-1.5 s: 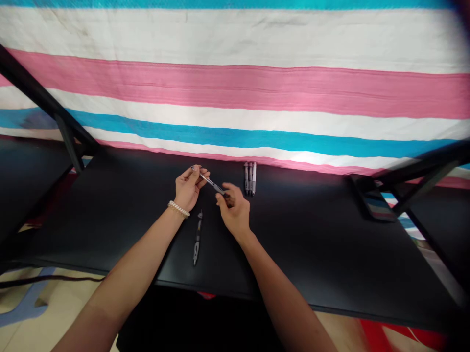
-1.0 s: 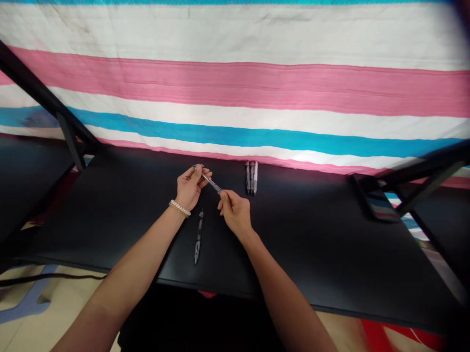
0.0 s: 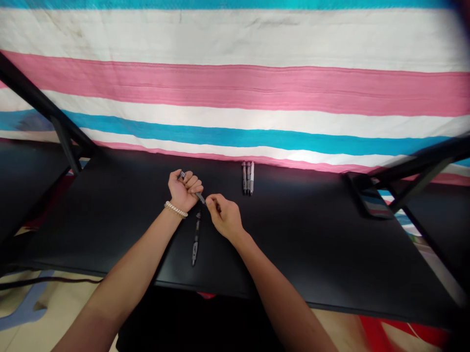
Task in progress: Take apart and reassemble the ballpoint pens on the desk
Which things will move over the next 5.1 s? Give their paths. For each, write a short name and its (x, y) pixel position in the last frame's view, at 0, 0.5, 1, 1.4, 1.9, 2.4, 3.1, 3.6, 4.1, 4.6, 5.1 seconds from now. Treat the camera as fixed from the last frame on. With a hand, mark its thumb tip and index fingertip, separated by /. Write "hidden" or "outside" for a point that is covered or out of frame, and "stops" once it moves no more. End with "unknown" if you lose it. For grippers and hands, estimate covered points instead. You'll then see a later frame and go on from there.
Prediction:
gray ballpoint pen: (192, 188) (194, 190) (240, 173) (263, 178) (258, 177) stops
left hand: (182, 166)/(183, 182) (179, 166)/(183, 183) (196, 164)/(214, 170) (205, 173)/(206, 176) (208, 176)/(206, 179) stops
right hand: (209, 199)/(207, 202) (210, 200)/(209, 195) (241, 189)/(239, 181) (262, 185)/(260, 184) (258, 182)/(255, 182) (258, 182)/(256, 181) (257, 183)/(255, 182) (257, 183)/(255, 182) (257, 182)/(256, 181) (255, 185)/(258, 179) (255, 198)/(260, 179)

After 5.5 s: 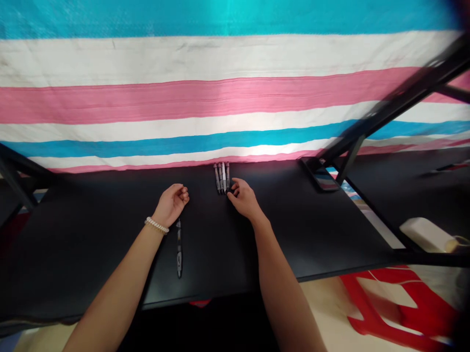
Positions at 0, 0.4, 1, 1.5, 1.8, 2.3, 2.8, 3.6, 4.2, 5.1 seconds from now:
gray ballpoint pen: (179, 249) (179, 249) (179, 249) (179, 249) (179, 249) (179, 249) (179, 249) (179, 249) (183, 236) (176, 195)
left hand: (184, 184)/(181, 188) (184, 184)/(181, 188) (184, 184)/(181, 188) (184, 185)/(181, 188) (184, 185)/(182, 188) (184, 184)/(182, 188) (184, 184)/(182, 188) (182, 183)/(171, 194) (162, 183)/(162, 189) (162, 181)/(167, 182)
right hand: (230, 193)/(230, 180) (228, 194)/(229, 179) (224, 194)/(229, 180) (220, 193)/(228, 179) (223, 181)/(234, 168) (222, 181)/(230, 169) (222, 182)/(229, 170) (203, 219)/(203, 210) (189, 247)/(186, 239) (188, 196)/(184, 205)

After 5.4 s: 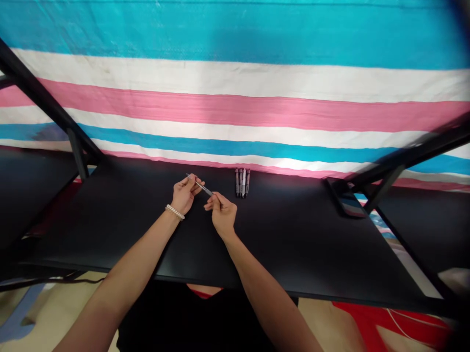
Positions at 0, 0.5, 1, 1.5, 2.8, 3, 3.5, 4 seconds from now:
left hand: (195, 175)/(196, 179) (194, 173)/(196, 177) (193, 172)/(196, 176) (180, 166)/(184, 171) (198, 174)/(200, 177) (199, 174)/(200, 177) (198, 174)/(200, 177) (197, 174)/(196, 170)
right hand: (213, 194)/(207, 197) (210, 194)/(209, 189) (210, 195)/(209, 191) (221, 191)/(217, 191) (213, 197)/(212, 193) (215, 197)/(212, 194) (211, 196)/(218, 188) (211, 197)/(211, 195)

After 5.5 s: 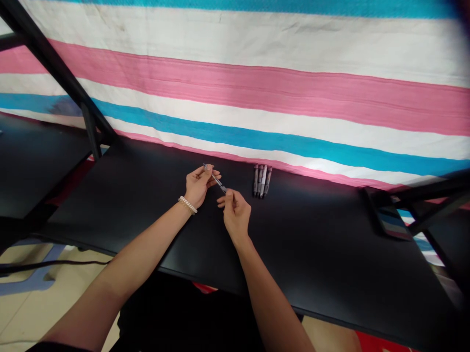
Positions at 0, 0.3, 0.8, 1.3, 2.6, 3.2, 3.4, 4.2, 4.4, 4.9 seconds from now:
gray ballpoint pen: (218, 183) (217, 183) (215, 185) (200, 183) (280, 186) (273, 182) (273, 182) (273, 181) (272, 181) hidden
left hand: (213, 165)/(213, 168) (214, 166)/(215, 168) (205, 160)/(212, 171) (186, 160)/(189, 177) (224, 177)/(223, 180) stops
right hand: (225, 192)/(222, 190) (226, 190)/(218, 198) (218, 195)/(212, 193) (237, 190)/(226, 193) (281, 194)/(278, 195) (272, 188)/(272, 188) (273, 188)/(271, 187) (274, 191)/(271, 188) (278, 191)/(275, 189) (252, 183)/(261, 167)

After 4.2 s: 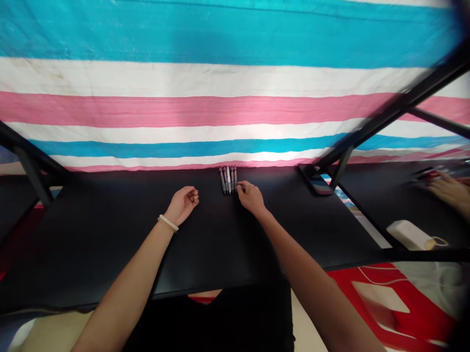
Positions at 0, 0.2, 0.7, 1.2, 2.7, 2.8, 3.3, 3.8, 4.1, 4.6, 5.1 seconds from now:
gray ballpoint pen: (232, 179) (232, 179) hidden hidden (230, 199) (229, 205) (213, 232) (195, 244) stops
gray ballpoint pen: (236, 179) (235, 179) hidden hidden (234, 198) (233, 204) (217, 231) (199, 241) stops
gray ballpoint pen: (222, 181) (222, 181) hidden hidden (217, 199) (217, 206) (198, 234) (178, 247) stops
gray ballpoint pen: (225, 181) (225, 181) hidden hidden (222, 198) (221, 205) (203, 233) (184, 245) stops
white ballpoint pen: (229, 180) (229, 180) (229, 174) hidden (225, 196) (225, 202) (208, 229) (189, 239) stops
left hand: (195, 187)/(194, 190) (195, 187)/(193, 190) (196, 187)/(194, 190) (196, 186)/(193, 190) (197, 188)/(195, 191) (197, 189)/(195, 191) (193, 187)/(191, 190) (186, 184)/(184, 186) stops
right hand: (239, 186)/(237, 185) (241, 185)/(239, 185) (220, 185)/(223, 169) (220, 185)/(220, 169) (218, 211)/(216, 194) (216, 218)/(214, 200) (200, 253)/(197, 229) (178, 270)/(176, 242) (178, 268)/(178, 240) (177, 267)/(177, 240) (171, 270)/(177, 240)

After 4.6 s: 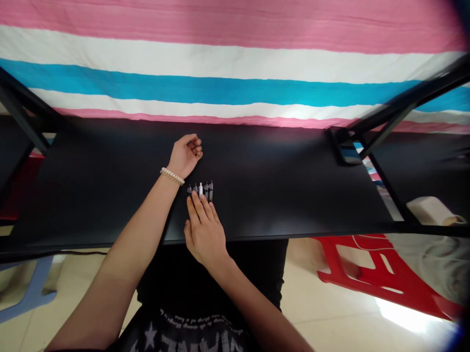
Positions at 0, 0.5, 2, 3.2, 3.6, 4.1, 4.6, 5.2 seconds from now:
gray ballpoint pen: (211, 199) (211, 199) (230, 199) (204, 142) (203, 145) (204, 142) (204, 142) (205, 138)
white ballpoint pen: (201, 197) (201, 196) (202, 208) stops
left hand: (197, 134)/(194, 139) (197, 134)/(195, 139) (197, 133)/(193, 142) (196, 128)/(195, 130) (196, 128)/(195, 131) (191, 127)/(191, 130) (190, 127)/(189, 130) (177, 123)/(179, 128)
right hand: (188, 221)/(188, 197) (182, 223)/(187, 197) (229, 207)/(223, 207) (216, 146)/(209, 156) (214, 152)/(210, 163) (213, 151)/(210, 146) (211, 151)/(210, 146) (222, 143)/(217, 142)

